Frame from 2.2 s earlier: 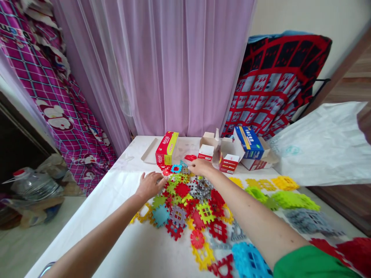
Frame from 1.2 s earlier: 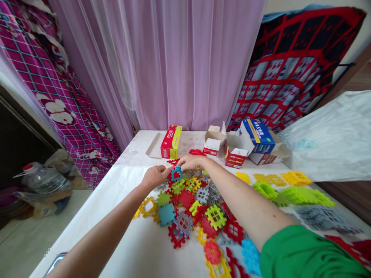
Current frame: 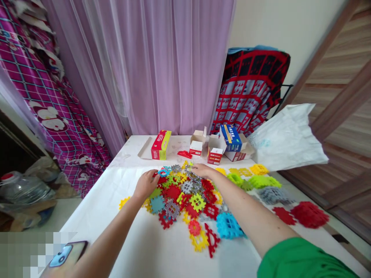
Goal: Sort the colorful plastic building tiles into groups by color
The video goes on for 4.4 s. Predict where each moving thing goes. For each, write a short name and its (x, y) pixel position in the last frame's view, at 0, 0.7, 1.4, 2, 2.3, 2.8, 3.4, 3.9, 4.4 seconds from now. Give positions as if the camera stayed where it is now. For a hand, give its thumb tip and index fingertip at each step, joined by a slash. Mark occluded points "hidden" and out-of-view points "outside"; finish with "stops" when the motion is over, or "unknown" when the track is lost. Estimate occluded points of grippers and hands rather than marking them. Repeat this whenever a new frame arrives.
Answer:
red window tile: (211, 210) (211, 210) (211, 210) (211, 210) (211, 210) (211, 210) hidden hidden (208, 231)
left hand: (158, 175)/(159, 172) (200, 252)/(192, 216) (187, 241)/(185, 220) (175, 234)/(177, 219) (161, 233)/(161, 219) (168, 236)/(168, 221) (167, 236)/(168, 221) (166, 236)/(168, 223) (203, 235)/(198, 234)
right hand: (191, 171)/(190, 171) (210, 198)/(210, 195) (213, 199)/(204, 191) (198, 243)/(189, 242) (196, 252)/(188, 248) (195, 254)/(188, 252) (203, 217)/(206, 213) (210, 208)/(208, 208) (207, 234)/(196, 217)

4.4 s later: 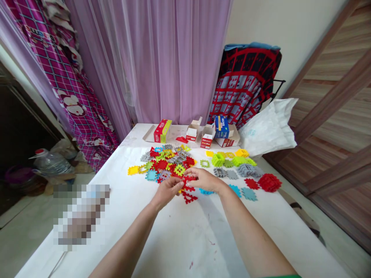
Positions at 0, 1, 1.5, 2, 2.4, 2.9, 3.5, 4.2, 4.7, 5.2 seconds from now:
red window tile: (189, 182) (269, 169) (274, 176) (270, 178) (270, 178) (270, 178) (270, 178) (270, 178) hidden hidden
red square tile: hidden (191, 160) (191, 160) (191, 160) (191, 160) (188, 161) (190, 164) (204, 186) (234, 183) (260, 180)
left hand: (185, 183)/(183, 185) (168, 187)/(168, 184) (167, 187)/(167, 184) (166, 187)/(167, 183) (168, 181)/(170, 179) (166, 180)/(169, 178) (175, 175)/(175, 174) (201, 183)/(197, 187) (170, 183)/(169, 182) (169, 185)/(169, 184)
right hand: (188, 184)/(182, 175) (271, 176)/(263, 165) (281, 182)/(270, 176) (278, 179)/(268, 168) (228, 169)/(222, 164) (192, 166)/(189, 160) (195, 165)/(193, 161) (207, 192)/(201, 179) (260, 184)/(255, 178) (257, 177)/(252, 179)

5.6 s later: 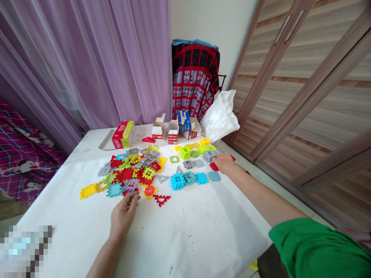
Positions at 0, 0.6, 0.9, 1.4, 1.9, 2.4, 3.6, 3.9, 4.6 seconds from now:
right hand: (217, 162)/(214, 163) (210, 176)/(207, 175) (212, 177)/(209, 177) (202, 183)/(195, 172) (202, 184)/(196, 172) (192, 167)/(187, 166) (192, 166)/(188, 164) (201, 163)/(198, 161) (215, 169)/(217, 166)

